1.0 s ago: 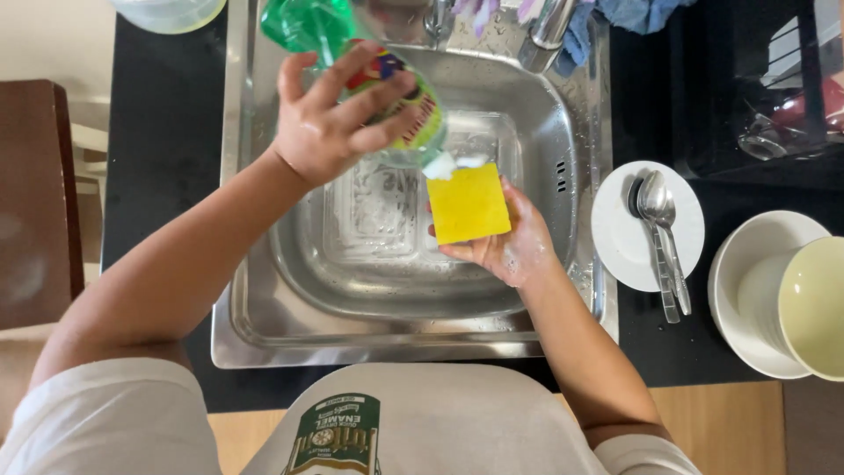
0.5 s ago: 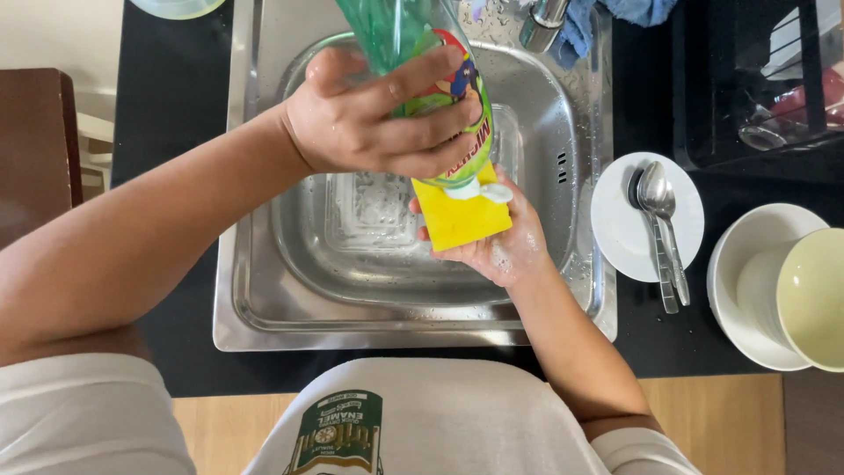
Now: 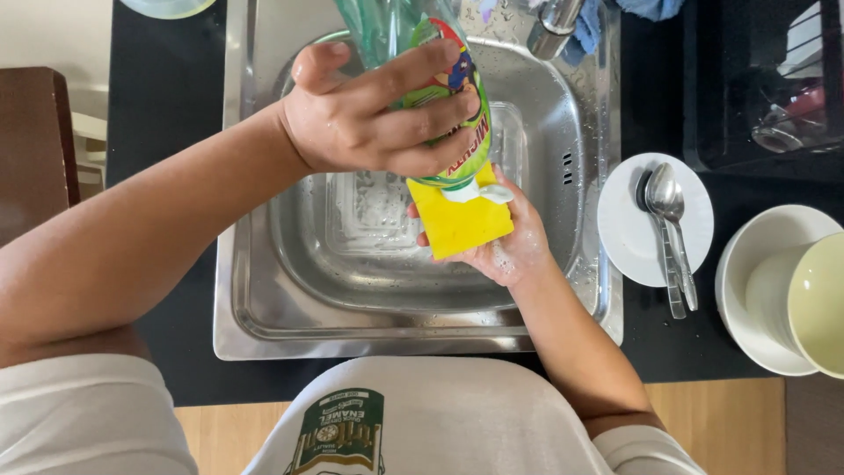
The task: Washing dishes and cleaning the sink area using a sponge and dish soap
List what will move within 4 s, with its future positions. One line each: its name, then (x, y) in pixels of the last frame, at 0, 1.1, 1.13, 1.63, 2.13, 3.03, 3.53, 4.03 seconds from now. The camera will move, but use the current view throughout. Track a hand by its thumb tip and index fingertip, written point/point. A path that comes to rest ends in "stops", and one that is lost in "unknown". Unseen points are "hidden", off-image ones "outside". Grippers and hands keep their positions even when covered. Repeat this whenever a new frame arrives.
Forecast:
green dish soap bottle: (422, 86) (406, 85) (405, 86) (373, 73) (306, 25) outside outside outside
yellow sponge: (462, 215) (462, 206) (462, 206) (477, 194) (485, 198) (502, 203) (496, 203) (506, 201)
left hand: (464, 93)/(468, 126) (448, 96)/(442, 113) (449, 97)/(443, 114) (404, 79)/(394, 43) outside (292, 56)/(265, 44) outside (250, 105)/(219, 73)
right hand: (493, 168)/(431, 173) (501, 173)/(433, 163) (500, 173)/(432, 163) (517, 163)/(454, 159) (527, 162)/(475, 147) (557, 175)/(498, 154) (550, 178)/(486, 155) (542, 152)/(480, 161)

